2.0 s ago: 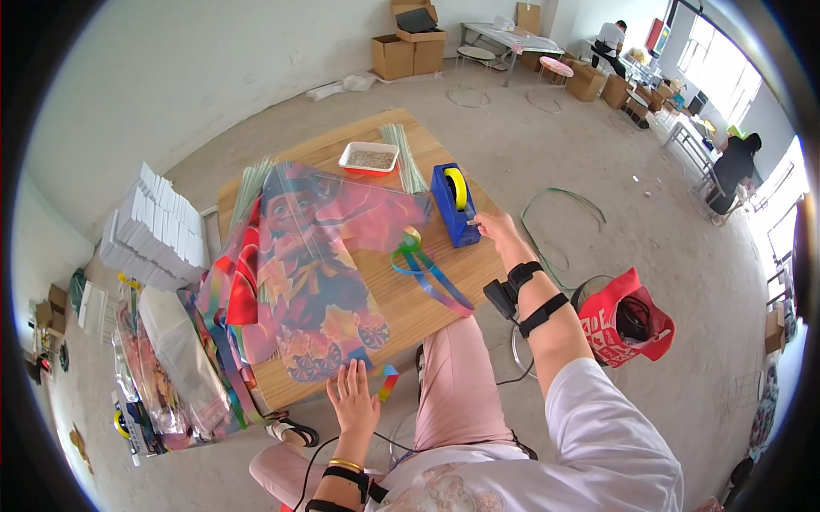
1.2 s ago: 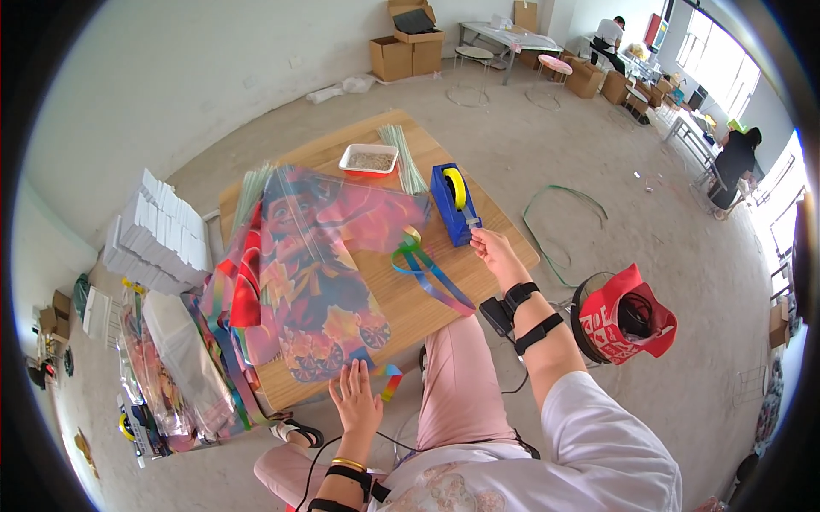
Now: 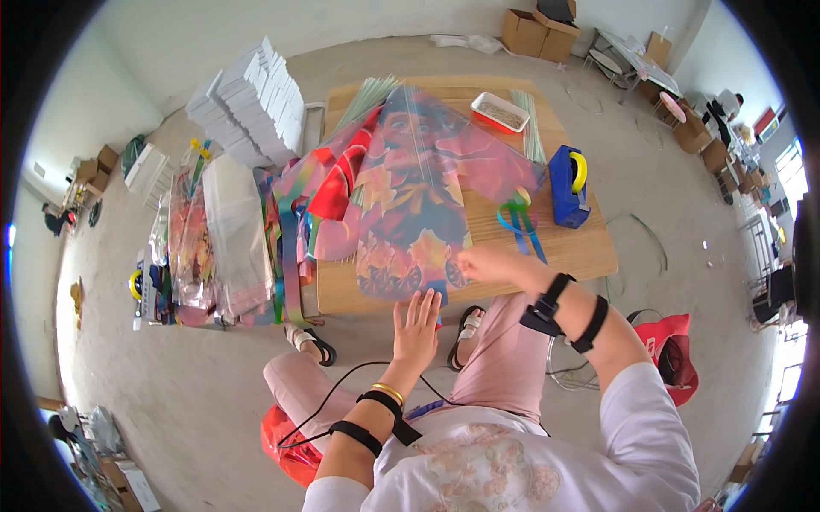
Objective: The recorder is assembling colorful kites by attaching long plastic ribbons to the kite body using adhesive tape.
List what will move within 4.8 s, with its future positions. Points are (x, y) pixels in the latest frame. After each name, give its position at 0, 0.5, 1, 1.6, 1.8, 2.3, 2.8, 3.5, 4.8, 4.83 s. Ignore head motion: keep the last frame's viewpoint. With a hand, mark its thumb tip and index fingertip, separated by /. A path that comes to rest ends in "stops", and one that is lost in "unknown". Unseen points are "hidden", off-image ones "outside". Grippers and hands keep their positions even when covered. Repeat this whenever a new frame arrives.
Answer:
pink and red cartoon kite: (407, 189) (407, 189) (407, 189) (407, 189) (407, 189) (407, 189) (407, 189) (407, 189) (440, 181) (441, 183)
piece of clear tape: (456, 261) (423, 256) (423, 256) (421, 251) (422, 249) (421, 253) hidden hidden hidden hidden
right hand: (467, 272)/(462, 267) (443, 272)/(442, 274) (441, 270)/(443, 271) (446, 272)/(441, 265) (449, 271)/(438, 259) (443, 280)/(431, 261) (433, 261)/(436, 258) (351, 261)/(347, 240) (525, 188)/(531, 162) (526, 192)/(532, 166)

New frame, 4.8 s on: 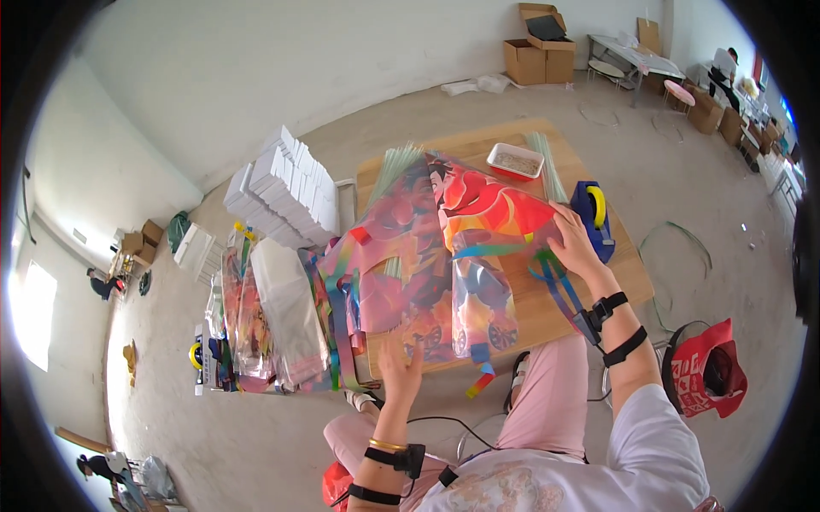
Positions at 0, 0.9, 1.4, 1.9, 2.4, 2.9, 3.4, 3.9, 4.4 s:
pink and red cartoon kite: (473, 243) (453, 267) (465, 272) (553, 305) (588, 310) (416, 81) (442, 239) (474, 300) (479, 282)
long rainbow ribbon: (484, 375) (484, 377) (490, 368) (518, 339) (557, 293) (604, 226) (614, 293) (600, 304) (601, 312)
left hand: (421, 345)/(404, 326) (459, 329)/(456, 324) (487, 330)/(487, 324) (434, 315)/(464, 325) (430, 318)/(446, 320) (225, 202)/(229, 190) (325, 306)/(330, 299) (372, 330)/(371, 335) (398, 329)/(356, 296)
right hand: (551, 241)/(551, 214) (517, 312)/(519, 298) (534, 325)/(523, 319) (659, 299)/(640, 278) (749, 232)/(718, 207) (670, 10)/(663, 22) (590, 160)/(601, 162) (577, 206)/(583, 199) (579, 208)/(582, 199)

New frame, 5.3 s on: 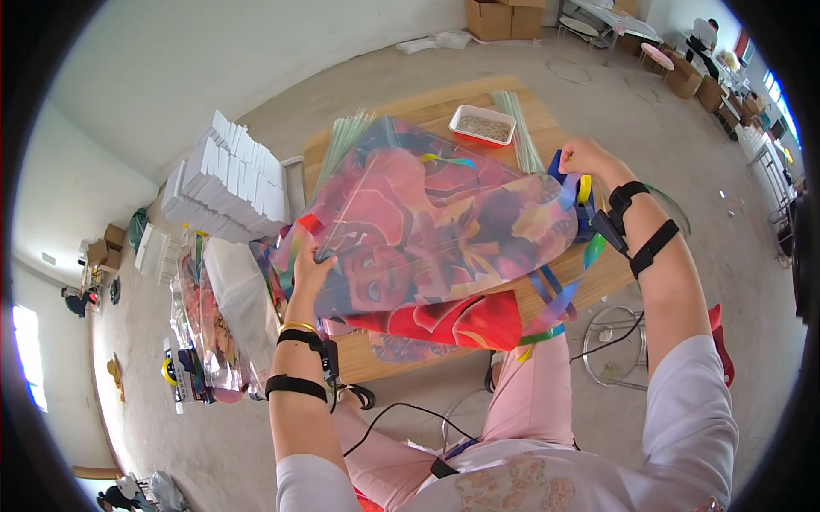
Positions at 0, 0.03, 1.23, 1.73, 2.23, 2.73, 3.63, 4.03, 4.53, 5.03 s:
long rainbow ribbon: (579, 273) (584, 274) (585, 275) (581, 272) (570, 254) (548, 256) (576, 262) (528, 264) (458, 282) (441, 265)
left hand: (340, 258)/(325, 243) (344, 256)/(326, 241) (440, 348)/(430, 335) (454, 357)/(443, 324) (507, 282)/(493, 262) (539, 251)/(531, 245) (517, 250)/(518, 259) (398, 294)/(435, 283) (372, 292)/(388, 291) (337, 290)/(358, 273)
right hand: (566, 171)/(568, 168) (568, 171)/(570, 169) (574, 188)/(566, 180) (576, 177)/(568, 173) (527, 209)/(531, 207) (524, 212)/(530, 212) (582, 281)/(586, 251) (421, 296)/(440, 252) (489, 289)/(486, 277) (487, 290)/(481, 263)

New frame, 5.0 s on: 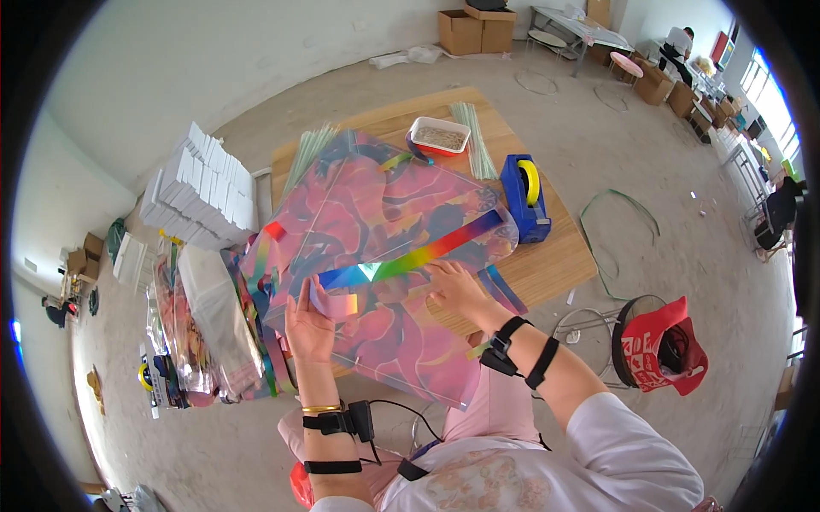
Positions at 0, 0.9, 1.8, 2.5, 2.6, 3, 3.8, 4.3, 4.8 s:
pink and red cartoon kite: (377, 259) (377, 259) (377, 259) (377, 259) (377, 259) (381, 260) (378, 260) (388, 276) (393, 286)
long rainbow ribbon: (384, 269) (374, 260) (403, 251) (413, 248) (414, 248) (417, 275) stops
left hand: (288, 296)/(307, 280) (294, 293)/(314, 271) (331, 288)/(347, 272) (333, 287)/(347, 276) (338, 285)/(349, 279) (335, 346)/(320, 341) (364, 377)/(351, 347) (348, 380)/(347, 349) (335, 380)/(339, 357)
right hand: (434, 292)/(427, 267) (344, 299)/(344, 277) (443, 236)/(444, 232) (438, 271)/(433, 248) (437, 271)/(433, 247) (468, 275)/(464, 253) (465, 343)/(473, 335) (487, 356)/(482, 352) (495, 350)/(486, 355)

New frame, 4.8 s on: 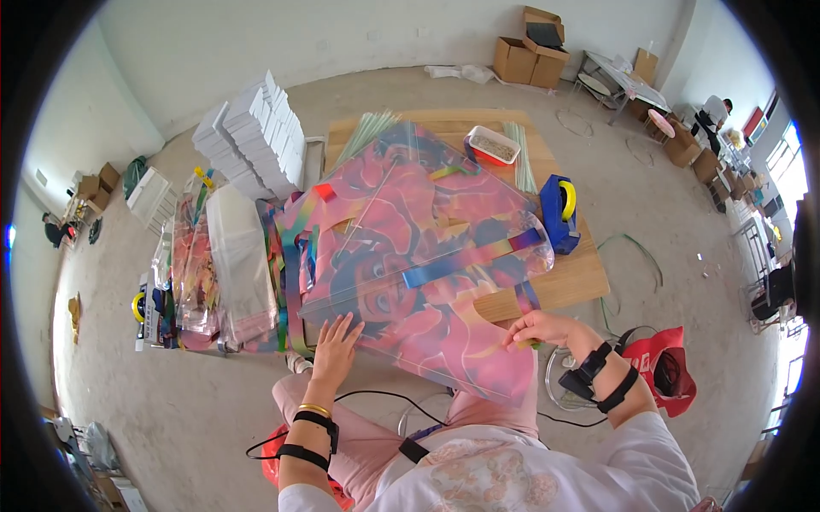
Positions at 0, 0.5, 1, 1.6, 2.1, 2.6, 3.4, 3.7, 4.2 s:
pink and red cartoon kite: (424, 269) (432, 270) (428, 276) (419, 289) (410, 275) (400, 254) (412, 253) (425, 253) (413, 251)
left hand: (349, 346)/(361, 323) (350, 347)/(364, 326) (353, 355)/(370, 338) (337, 356)/(358, 339) (325, 303)/(328, 300) (331, 288)/(323, 295) (410, 323)/(400, 286) unknown
right hand: (515, 340)/(505, 344) (525, 319)/(516, 332) (515, 314)/(514, 284) (471, 318)/(458, 284) (466, 285)/(461, 286) (461, 276)/(464, 276) (476, 291)/(467, 279) (512, 294)/(501, 277) (535, 276)/(539, 268)

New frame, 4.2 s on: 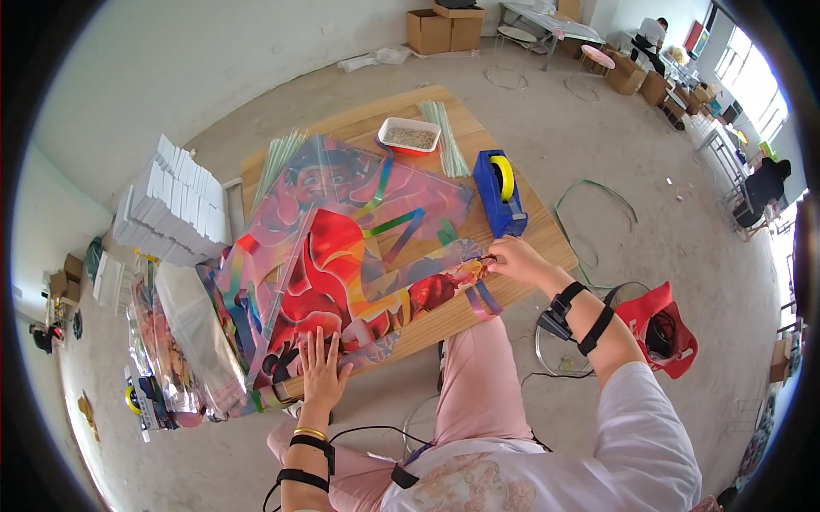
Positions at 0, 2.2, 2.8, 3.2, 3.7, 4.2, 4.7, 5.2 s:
left hand: (351, 365)/(335, 332) (366, 352)/(344, 323) (381, 344)/(355, 318) (332, 362)/(303, 342) (277, 384)/(260, 390) (296, 374)/(300, 380) (293, 372)/(304, 377) (282, 372)/(294, 367)
right hand: (489, 269)/(491, 259) (382, 366)/(365, 338) (388, 347)/(373, 316) (386, 348)/(373, 315) (387, 347)/(375, 315) (389, 344)/(376, 312) (396, 333)/(382, 303) (398, 314)/(384, 289)

